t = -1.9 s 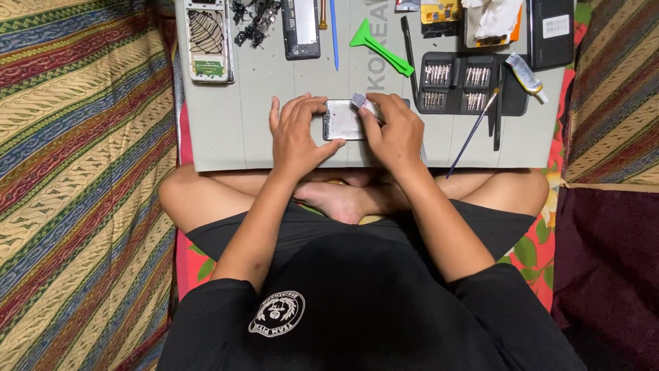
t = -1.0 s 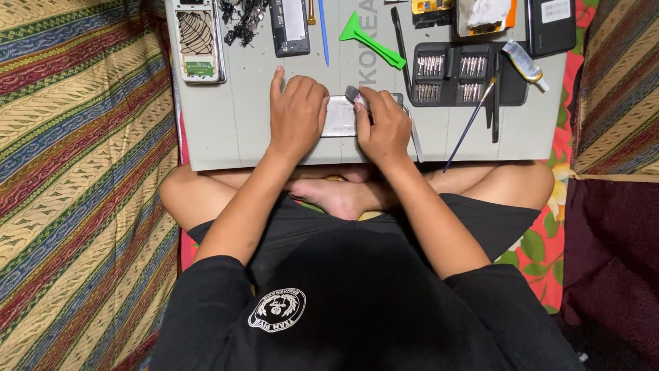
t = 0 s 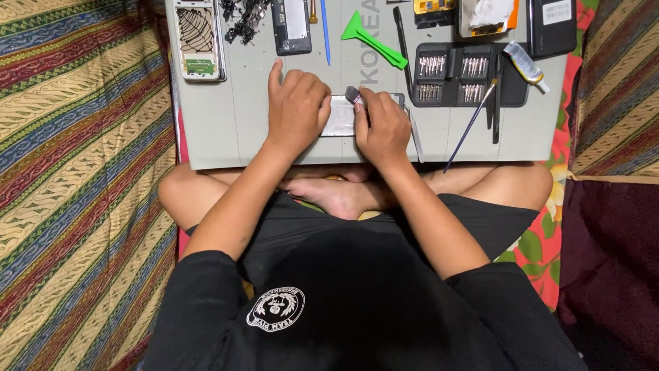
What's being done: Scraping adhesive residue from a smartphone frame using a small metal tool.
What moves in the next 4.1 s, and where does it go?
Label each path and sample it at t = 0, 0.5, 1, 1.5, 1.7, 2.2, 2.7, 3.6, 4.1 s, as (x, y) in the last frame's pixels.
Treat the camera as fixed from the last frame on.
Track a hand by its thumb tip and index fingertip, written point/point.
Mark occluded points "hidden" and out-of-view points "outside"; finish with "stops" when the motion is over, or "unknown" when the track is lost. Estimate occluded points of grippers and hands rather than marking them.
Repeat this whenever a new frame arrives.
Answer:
small flat metal scraper: (357, 99) (359, 98) (347, 108) (341, 112) stops
left hand: (328, 92)/(324, 96) (329, 95)/(325, 91) (347, 133)/(316, 96) (344, 140)/(323, 96) (344, 139)/(323, 99) (345, 139)/(321, 109) (341, 135)/(321, 113) (339, 134)/(321, 114) (334, 138)/(322, 115)
right hand: (359, 102)/(360, 89) (362, 104)/(364, 87) (352, 110)/(348, 109) (340, 115)/(338, 110) (340, 113)/(338, 107) (338, 112)/(339, 107) (337, 111)/(337, 105) (340, 114)/(338, 107) (343, 113)/(342, 110)

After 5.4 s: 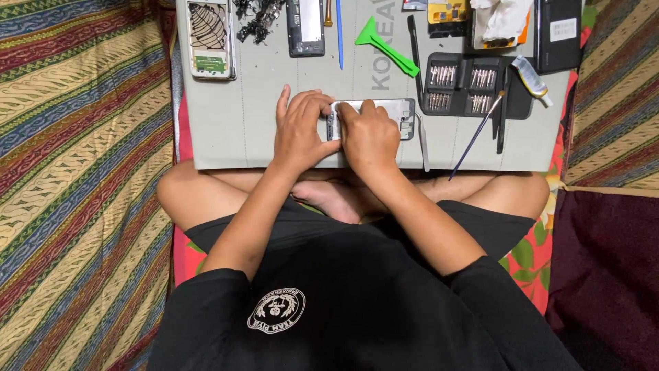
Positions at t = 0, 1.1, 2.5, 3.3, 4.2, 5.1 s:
small flat metal scraper: (342, 109) (356, 98) stops
left hand: (339, 137)/(327, 115) (346, 125)/(330, 101) (337, 123)/(330, 105) stops
right hand: (345, 112)/(343, 106) (351, 101)/(362, 90) (351, 96)/(359, 85) stops

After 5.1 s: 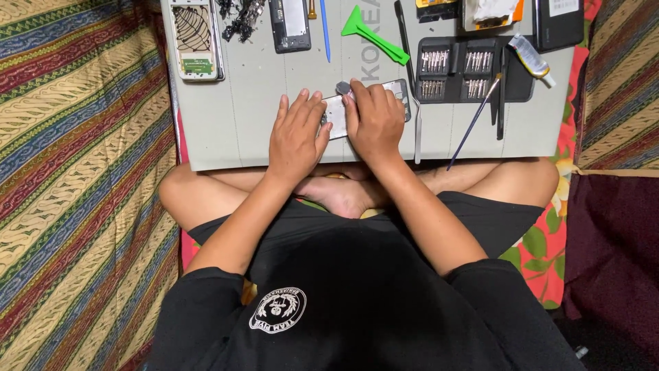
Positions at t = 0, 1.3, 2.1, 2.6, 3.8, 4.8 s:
small flat metal scraper: (347, 93) (348, 94) (341, 103) (336, 106) stops
left hand: (332, 123)/(325, 103) (326, 110)/(326, 105) (336, 127)/(318, 100) (332, 128)/(319, 98) stops
right hand: (343, 95)/(352, 82) (345, 98)/(353, 85) (340, 105)/(346, 94) (336, 106)/(339, 96) (339, 108)/(343, 100) (336, 110)/(340, 103)

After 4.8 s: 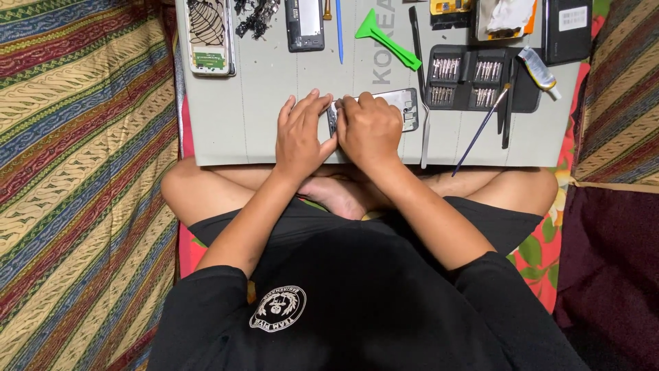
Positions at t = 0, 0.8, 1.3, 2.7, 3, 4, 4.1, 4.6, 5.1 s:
right hand: (343, 108)/(347, 101) (351, 108)/(350, 111) (342, 116)/(341, 114) stops

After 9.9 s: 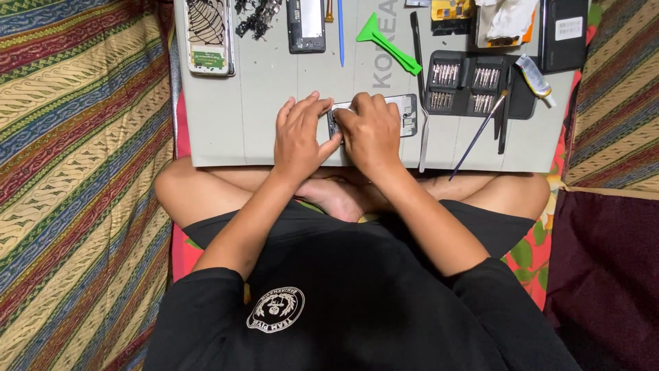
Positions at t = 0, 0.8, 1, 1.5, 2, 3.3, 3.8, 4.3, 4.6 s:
small flat metal scraper: (341, 113) (341, 114) (340, 113) (343, 112) (341, 112) (354, 100) stops
left hand: (340, 133)/(329, 102) (338, 132)/(329, 102) (338, 132)/(328, 101) (341, 132)/(329, 101) (340, 131)/(327, 101) (332, 107)/(331, 106) (328, 104)/(323, 94) (328, 103)/(325, 95) (324, 107)/(329, 94)
right hand: (337, 112)/(337, 115) (337, 115)/(337, 117) (337, 113)/(336, 115) (340, 114)/(338, 115) (337, 115)/(337, 114) (353, 102)/(355, 98) stops

